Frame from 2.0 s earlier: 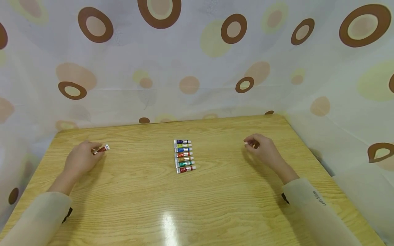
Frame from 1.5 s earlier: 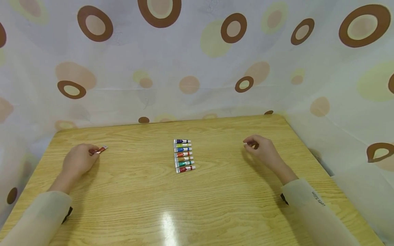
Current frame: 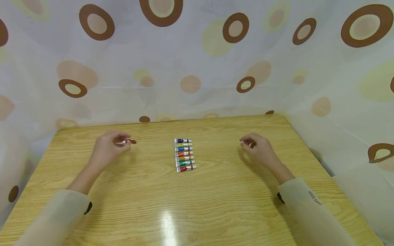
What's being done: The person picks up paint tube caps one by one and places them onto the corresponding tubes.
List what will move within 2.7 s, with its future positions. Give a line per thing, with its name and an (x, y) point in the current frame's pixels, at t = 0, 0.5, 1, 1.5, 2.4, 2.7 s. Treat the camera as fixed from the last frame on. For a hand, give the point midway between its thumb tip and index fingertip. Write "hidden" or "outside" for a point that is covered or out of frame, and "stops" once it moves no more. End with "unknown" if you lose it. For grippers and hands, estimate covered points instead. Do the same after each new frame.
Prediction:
brown paint tube: (129, 141) (134, 141) (138, 143) (139, 141) (155, 149) (161, 152)
small white tube cap: (241, 142) (242, 142) (242, 143) (240, 143) (230, 144) (225, 146)
left hand: (137, 140) (142, 139) (145, 136) (151, 140) (166, 150) (173, 151)

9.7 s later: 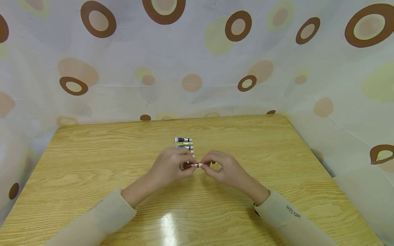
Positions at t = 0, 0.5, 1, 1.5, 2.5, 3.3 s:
left hand: (200, 164) (200, 166) (200, 163) (201, 164) (196, 168) (196, 171)
right hand: (205, 165) (206, 166) (206, 166) (206, 166) (213, 161) (216, 158)

